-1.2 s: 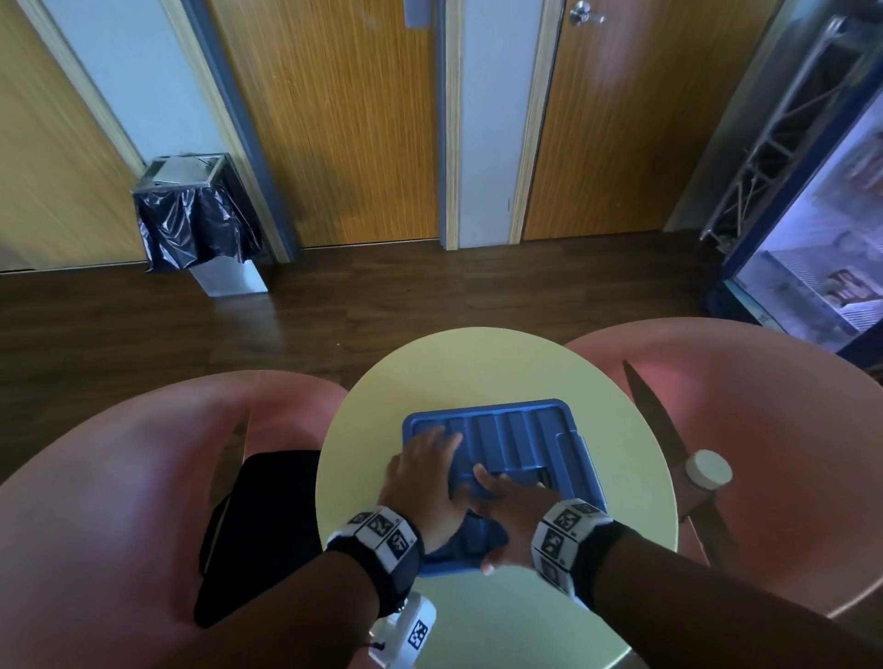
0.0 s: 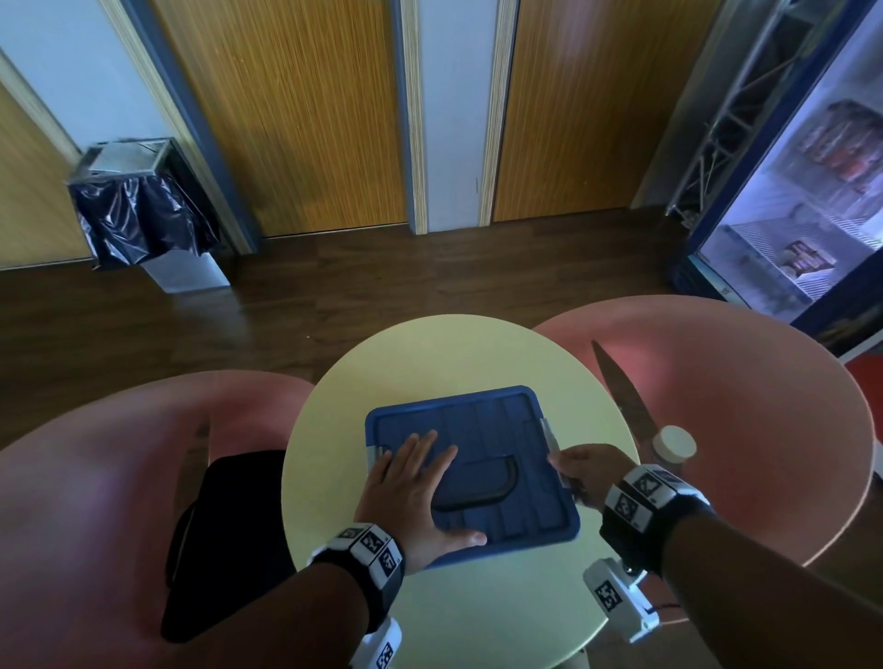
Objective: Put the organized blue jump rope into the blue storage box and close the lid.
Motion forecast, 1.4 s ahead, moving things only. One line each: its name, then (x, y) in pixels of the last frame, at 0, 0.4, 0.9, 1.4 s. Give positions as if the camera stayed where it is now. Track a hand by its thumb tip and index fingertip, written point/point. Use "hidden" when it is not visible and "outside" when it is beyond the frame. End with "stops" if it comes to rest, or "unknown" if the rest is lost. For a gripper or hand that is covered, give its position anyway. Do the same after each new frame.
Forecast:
blue lidded storage box: (470, 473) (472, 472) (464, 464) (467, 441)
left hand: (483, 535)/(454, 441) (484, 534)/(455, 439) (470, 506)/(458, 436) (432, 602)/(416, 518)
right hand: (550, 458)/(556, 476) (536, 459)/(554, 479) (536, 557)/(538, 478) (553, 533)/(528, 456)

